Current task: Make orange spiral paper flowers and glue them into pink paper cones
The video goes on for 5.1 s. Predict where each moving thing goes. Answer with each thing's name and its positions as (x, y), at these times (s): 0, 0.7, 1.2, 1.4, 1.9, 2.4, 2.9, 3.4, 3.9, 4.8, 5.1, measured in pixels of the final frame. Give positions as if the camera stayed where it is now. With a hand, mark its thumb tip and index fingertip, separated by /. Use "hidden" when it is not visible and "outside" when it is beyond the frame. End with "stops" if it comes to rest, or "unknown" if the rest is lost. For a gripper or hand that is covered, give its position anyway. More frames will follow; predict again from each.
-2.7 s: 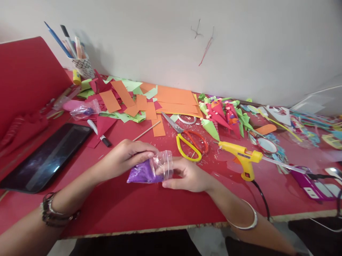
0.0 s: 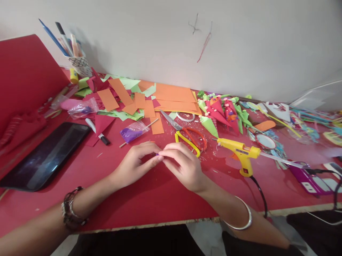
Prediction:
pink paper cone with orange spiral: (140, 151) (140, 151) (140, 151) (140, 151) (140, 151) (140, 151) (144, 149) (147, 150) (150, 155) (147, 157) (151, 163)
small purple clay ball: (159, 154) (179, 140) (175, 149) (175, 145) (175, 144) (175, 144) (173, 145) (171, 145) stops
left hand: (163, 157)/(163, 161) (142, 134)/(147, 135) (138, 129)/(134, 144) (138, 131)/(143, 136) (142, 134)/(147, 135) (148, 143)/(147, 133) (149, 153)/(142, 146) (147, 153)/(146, 148) (151, 158)/(148, 155) (158, 163)/(153, 168) (158, 173)/(147, 175)
right hand: (165, 160)/(157, 155) (179, 141)/(170, 142) (173, 147)/(175, 157) (172, 147)/(169, 145) (176, 145)/(168, 142) (175, 144)/(167, 140) (177, 146)/(170, 144) (171, 147)/(169, 147) (170, 148)/(167, 146) (172, 146)/(172, 141) (172, 149)/(170, 144)

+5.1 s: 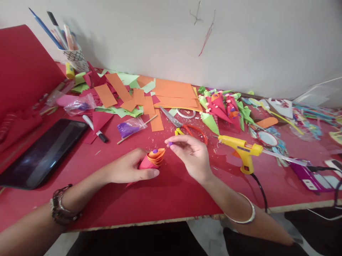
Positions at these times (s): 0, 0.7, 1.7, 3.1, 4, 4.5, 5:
pink paper cone with orange spiral: (150, 161) (150, 161) (152, 156) (147, 151) (150, 146) (150, 151) (152, 150)
small purple clay ball: (170, 144) (166, 150) (167, 145) (151, 125) (164, 130) (164, 131) (166, 132)
left hand: (157, 171)/(146, 173) (158, 172)/(147, 175) (157, 162)/(150, 161) (154, 153)/(164, 152) (159, 150)/(151, 159) (157, 153)/(160, 171) (159, 152)/(160, 171)
right hand: (172, 146)/(170, 142) (167, 152)/(163, 149) (170, 147)/(164, 139) (165, 154)/(155, 149) (174, 144)/(170, 139) (171, 150)/(169, 143) (171, 148)/(167, 143)

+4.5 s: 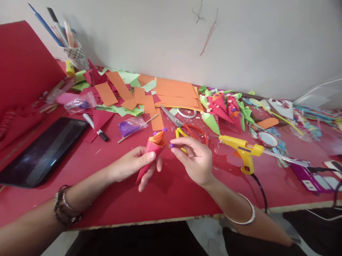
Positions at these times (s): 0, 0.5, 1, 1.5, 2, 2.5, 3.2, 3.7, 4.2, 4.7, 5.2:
pink paper cone with orange spiral: (152, 150) (153, 149) (154, 150) (153, 149) (154, 149) (154, 149) (153, 149) (153, 149) (152, 149) (152, 147) (158, 156)
small purple clay ball: (165, 130) (167, 132) (169, 134) (169, 133) (169, 133) (169, 133) (168, 132) (168, 132) (164, 128) (166, 129) (170, 144)
small purple clay ball: (172, 146) (169, 145) (168, 147) (168, 147) (167, 148) (168, 148) (167, 147) (167, 147) (165, 141) (166, 142) (170, 152)
left hand: (158, 153)/(161, 170) (160, 151)/(161, 170) (161, 153)/(160, 172) (159, 153)/(157, 171) (158, 153)/(157, 171) (159, 154)/(158, 171) (158, 153)/(158, 170) (158, 153)/(158, 170) (158, 149)/(159, 169) (158, 152)/(157, 166) (166, 169)/(157, 172)
right hand: (172, 149)/(170, 143) (173, 148)/(168, 142) (171, 151)/(167, 143) (182, 147)/(183, 145) (187, 149)/(191, 148) (186, 147)/(192, 153) (186, 149)/(190, 150) (186, 152)/(190, 156) (185, 151)/(187, 148) (187, 143)/(182, 142) (161, 172)/(154, 147)

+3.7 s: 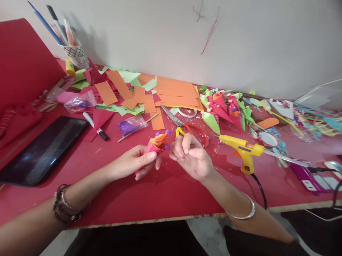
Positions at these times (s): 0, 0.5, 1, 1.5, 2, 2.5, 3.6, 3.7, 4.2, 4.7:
clear bag of purple clay: (131, 125) (131, 125) (131, 125) (131, 125) (131, 125) (131, 125) (131, 125) (131, 125) (133, 125) (147, 130)
pink paper cone with orange spiral: (153, 148) (152, 148) (152, 147) (158, 155) (161, 150) (174, 137) (179, 135) (178, 136) (151, 167) (151, 167)
small purple clay ball: (168, 132) (164, 127) (166, 128) (170, 143) (173, 136) hidden hidden hidden hidden hidden
left hand: (159, 152)/(158, 170) (159, 148)/(159, 168) (158, 151)/(157, 165) (166, 168)/(157, 172) (164, 165)/(159, 165) (159, 158)/(162, 146) (153, 168)/(161, 146) (142, 141)/(146, 125) (135, 130)/(126, 109) (146, 139)/(145, 112)
right hand: (186, 152)/(190, 155) (185, 150)/(187, 147) (187, 143)/(183, 141) (161, 171)/(154, 146) (164, 155)/(161, 145) (183, 129)/(174, 130) (188, 127)/(179, 128) (186, 127)/(178, 129) (168, 142)/(170, 131) (171, 144)/(170, 133)

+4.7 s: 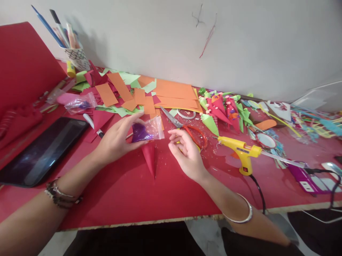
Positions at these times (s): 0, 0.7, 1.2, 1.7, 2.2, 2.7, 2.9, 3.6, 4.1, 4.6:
clear bag of purple clay: (147, 131) (152, 139) (155, 144) (156, 151) (157, 154) (144, 132) (128, 117) (128, 125) (117, 124) (117, 124)
left hand: (146, 140)/(145, 113) (150, 147)/(153, 123) (153, 152)/(157, 129) (155, 158)/(164, 141) (153, 154)/(169, 142) (142, 136)/(149, 121) (129, 122)/(129, 112) (133, 127)/(133, 119) (140, 132)/(141, 126) (146, 140)/(149, 134)
right hand: (171, 145)/(169, 134) (166, 153)/(161, 140) (163, 158)/(156, 149) (162, 162)/(158, 158) (171, 163)/(166, 160) (178, 144)/(177, 149) (180, 135)/(180, 146) (174, 143)/(172, 138) (171, 150)/(171, 144) (173, 141)/(180, 149)

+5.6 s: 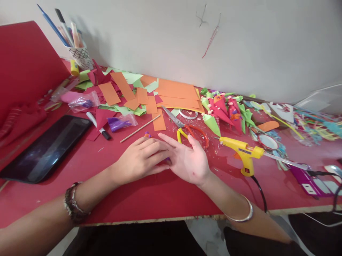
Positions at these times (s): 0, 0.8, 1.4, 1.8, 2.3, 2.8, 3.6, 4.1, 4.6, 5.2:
pink paper cone with orange spiral: (148, 136) (148, 136) (148, 136) (148, 136) (148, 136) (148, 136) (148, 136) (154, 142) (161, 143) (157, 149)
pinch of purple clay: (168, 161) (159, 153) (152, 147) (155, 148) (158, 150) (162, 151) (169, 146) hidden hidden hidden
left hand: (167, 165)/(171, 155) (158, 157)/(165, 153) (154, 149)/(154, 148) (157, 149)/(154, 149) (157, 150)/(158, 148) (158, 155)/(160, 151) (157, 151)/(144, 135) (154, 148)/(154, 132) (158, 149)/(164, 142) (165, 161)/(164, 154)
right hand: (186, 133)/(161, 134) (191, 130)/(166, 127) (193, 129)/(169, 125) (192, 130)/(173, 127) (173, 145)/(166, 141) (165, 150)/(161, 148) (170, 144)/(167, 148) (174, 143)/(176, 141) (177, 139)/(177, 139) (174, 146)/(174, 145)

